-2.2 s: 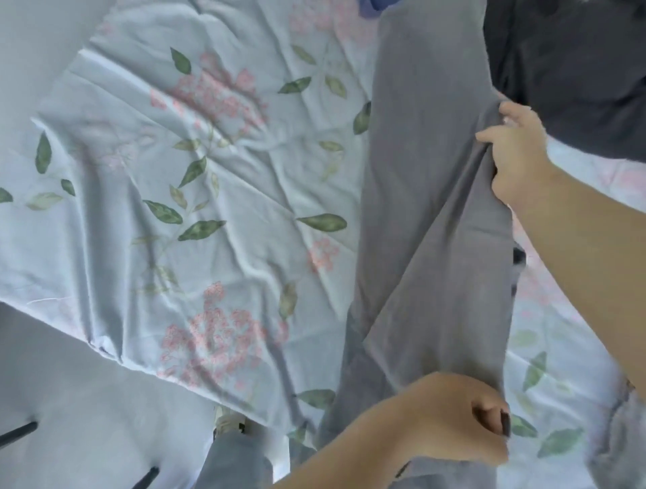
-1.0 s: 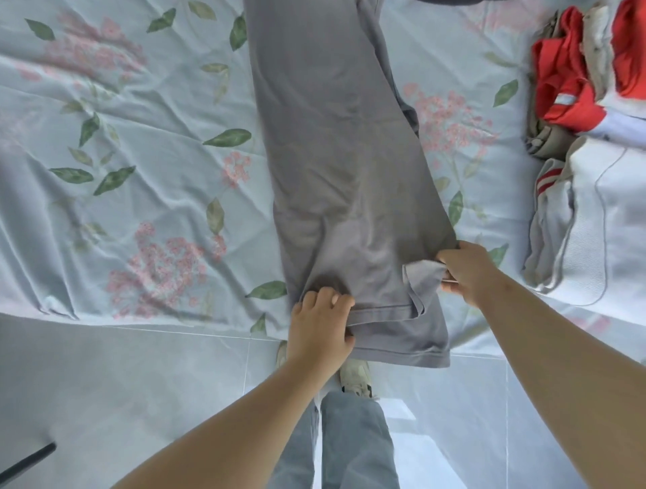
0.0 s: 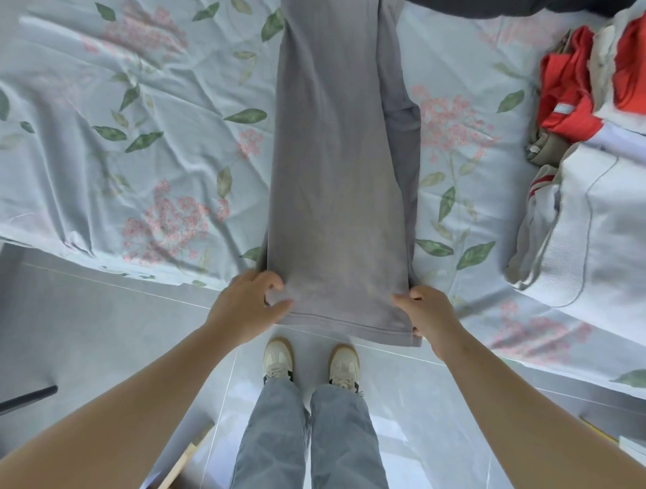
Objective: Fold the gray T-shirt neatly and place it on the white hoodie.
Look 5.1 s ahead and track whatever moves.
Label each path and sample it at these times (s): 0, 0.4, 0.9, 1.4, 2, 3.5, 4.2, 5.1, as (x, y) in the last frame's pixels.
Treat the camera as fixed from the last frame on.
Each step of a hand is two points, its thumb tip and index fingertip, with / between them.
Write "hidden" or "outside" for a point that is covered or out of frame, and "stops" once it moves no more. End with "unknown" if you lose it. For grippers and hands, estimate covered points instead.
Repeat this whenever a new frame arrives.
gray T-shirt: (340, 151) (343, 160) (339, 156) (334, 152) (347, 135) (346, 123) (358, 44) (356, 92)
left hand: (285, 297)/(280, 285) (278, 260)/(265, 240) (291, 148)/(285, 154) (304, 68)/(300, 85) (307, 36)/(300, 35) (305, 50)/(302, 53) outside (286, 85)/(302, 86)
right hand: (394, 299)/(414, 304) (401, 280)/(415, 285) (378, 145)/(389, 141) (360, 37)/(362, 52) (398, 28)/(399, 37) (384, 49)/(384, 56) outside (426, 89)/(407, 65)

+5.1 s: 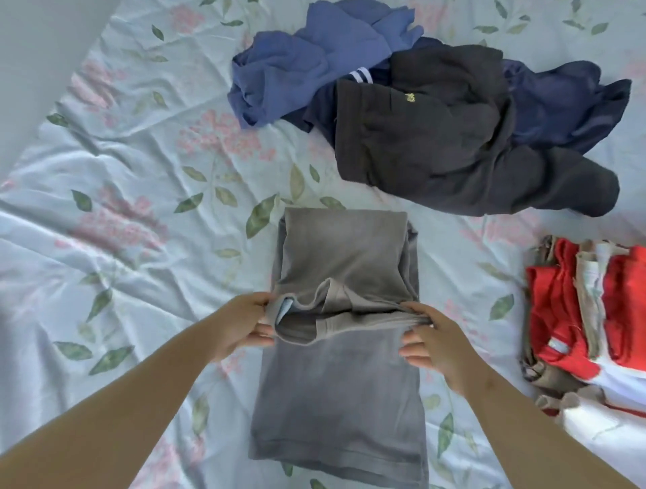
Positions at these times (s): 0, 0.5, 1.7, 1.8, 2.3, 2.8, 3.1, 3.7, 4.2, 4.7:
gray T-shirt: (345, 328) (345, 333) (342, 319) (343, 319) (339, 376) (344, 370) (341, 368) (331, 366) (331, 375) (473, 439)
left hand: (270, 311)/(288, 309) (292, 363)/(280, 350) (295, 473)/(311, 411) (290, 450)/(310, 410) (264, 463)/(279, 483) (278, 336)/(283, 346) (324, 377)/(327, 342) (293, 354)/(269, 326) (282, 368)/(272, 367) (474, 464)/(453, 440)
right hand: (418, 330)/(397, 307) (397, 346)/(413, 342) (359, 481)/(353, 408) (365, 452)/(354, 408) (396, 475)/(394, 485) (412, 338)/(400, 337) (349, 375)/(346, 345) (365, 359)/(389, 330) (383, 399)/(393, 395) outside

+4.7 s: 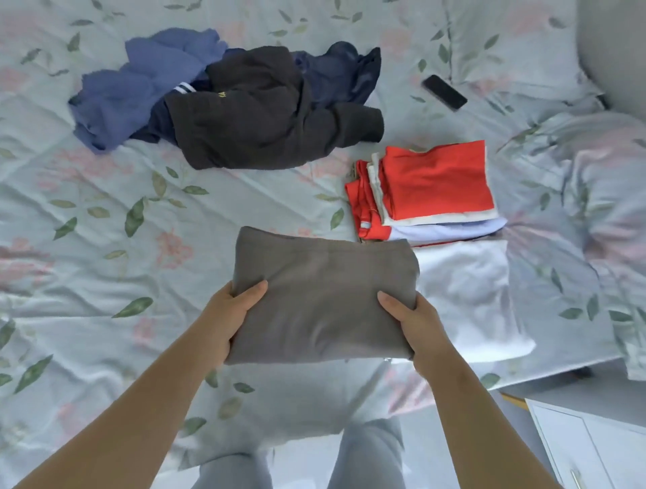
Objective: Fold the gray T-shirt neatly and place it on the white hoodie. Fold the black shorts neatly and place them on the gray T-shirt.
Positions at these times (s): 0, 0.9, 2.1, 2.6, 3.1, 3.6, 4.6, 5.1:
gray T-shirt: (323, 299) (505, 277) hidden hidden hidden hidden hidden hidden
black shorts with yellow print: (264, 116) (264, 116) (264, 116) (257, 123) (262, 170) (262, 236) (92, 369) (156, 367)
left hand: (270, 280)/(267, 280) (456, 304)/(438, 281) (226, 225)/(213, 205) (229, 229)/(212, 209) (215, 206)/(210, 207) (174, 232)/(180, 240) outside (92, 274)/(80, 259)
right hand: (376, 296)/(379, 290) (477, 299)/(475, 281) (273, 196)/(274, 177) (268, 156)/(267, 158) (288, 222)/(281, 228) (293, 270)/(289, 280) (118, 240)/(103, 190) (239, 304)/(244, 279)

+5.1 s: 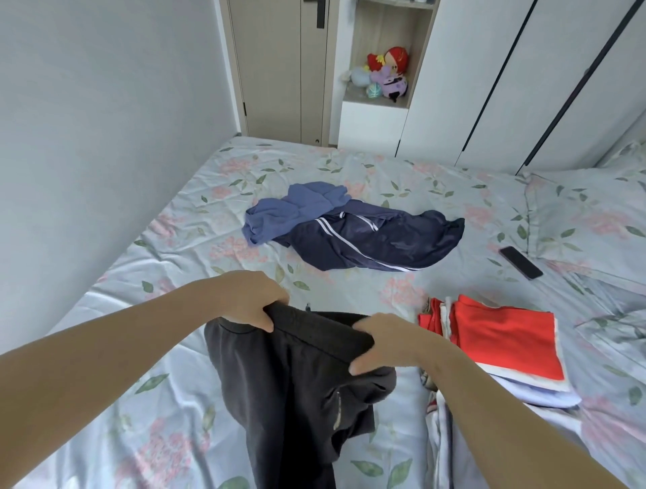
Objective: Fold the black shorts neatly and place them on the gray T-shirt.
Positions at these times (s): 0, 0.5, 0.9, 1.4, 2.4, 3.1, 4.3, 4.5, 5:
black shorts with yellow print: (298, 388) (304, 382) (339, 278) (310, 289) (328, 250) (324, 288) (295, 290) (283, 302) (284, 304)
left hand: (277, 323)/(275, 313) (252, 317)/(245, 303) (263, 213)/(269, 199) (240, 230)/(232, 223) (222, 160)/(224, 150) (255, 229)/(245, 233) (278, 206)/(316, 182) (274, 215)/(329, 190) (260, 212)/(279, 227)
right hand: (348, 369)/(358, 354) (396, 336)/(410, 316) (481, 182)/(476, 173) (465, 239)/(450, 240) (494, 169)/(516, 146) (452, 225)/(446, 210) (354, 246)/(365, 207) (356, 247)/(362, 234) (357, 238)/(374, 230)

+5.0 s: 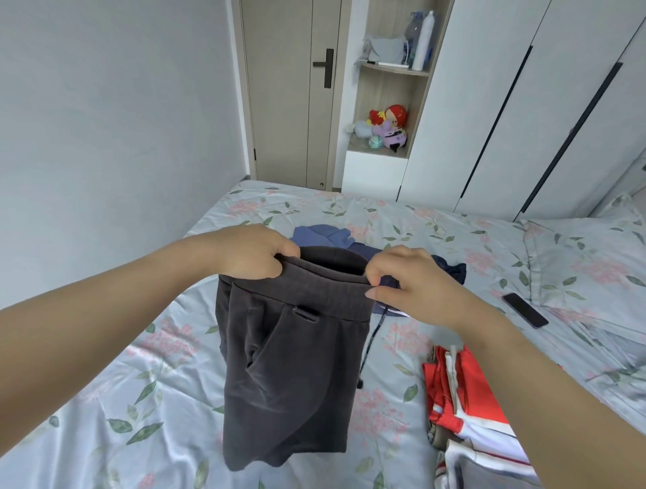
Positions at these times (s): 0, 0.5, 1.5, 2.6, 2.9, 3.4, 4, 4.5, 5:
black shorts with yellow print: (293, 358) (305, 368) (338, 349) (338, 308) (332, 274) (338, 326) (324, 404) (318, 387) (319, 399)
left hand: (272, 265)/(289, 280) (296, 297)/(296, 289) (292, 265)/(288, 262) (281, 198)/(284, 201) (283, 170)/(288, 165) (273, 302)/(279, 295) (278, 397)/(280, 394) (290, 367)/(283, 343) (267, 485)/(291, 427)
right hand: (363, 292)/(380, 286) (361, 313)/(369, 294) (379, 267)/(401, 243) (388, 239)/(392, 241) (385, 203)/(389, 197) (384, 361)/(377, 332) (375, 449)/(373, 437) (358, 373)/(368, 345) (364, 482)/(347, 435)

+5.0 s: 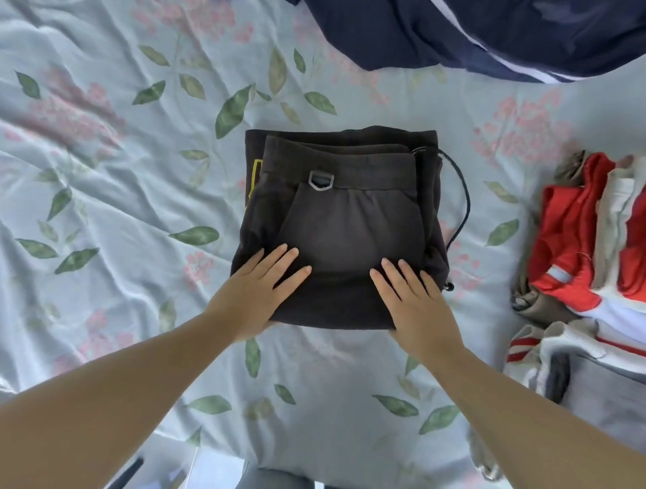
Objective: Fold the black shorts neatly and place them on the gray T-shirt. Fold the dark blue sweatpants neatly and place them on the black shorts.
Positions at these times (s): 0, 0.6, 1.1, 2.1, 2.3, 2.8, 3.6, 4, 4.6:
black shorts with yellow print: (341, 230) (316, 386) (323, 310) (315, 318) (338, 347) outside outside outside hidden
left hand: (261, 334)/(294, 267) (246, 401)/(249, 402) (251, 240)/(243, 204) (263, 279)/(256, 287) (270, 295)/(271, 294) (614, 441)/(573, 413) (635, 424)/(600, 373) (450, 325)/(457, 281) (341, 165)/(339, 118)
right hand: (397, 340)/(381, 281) (396, 419)/(399, 425) (416, 253)/(426, 225) (383, 306)/(392, 314) (421, 332)/(423, 338) outside outside (553, 343)/(550, 315) (407, 142)/(420, 112)

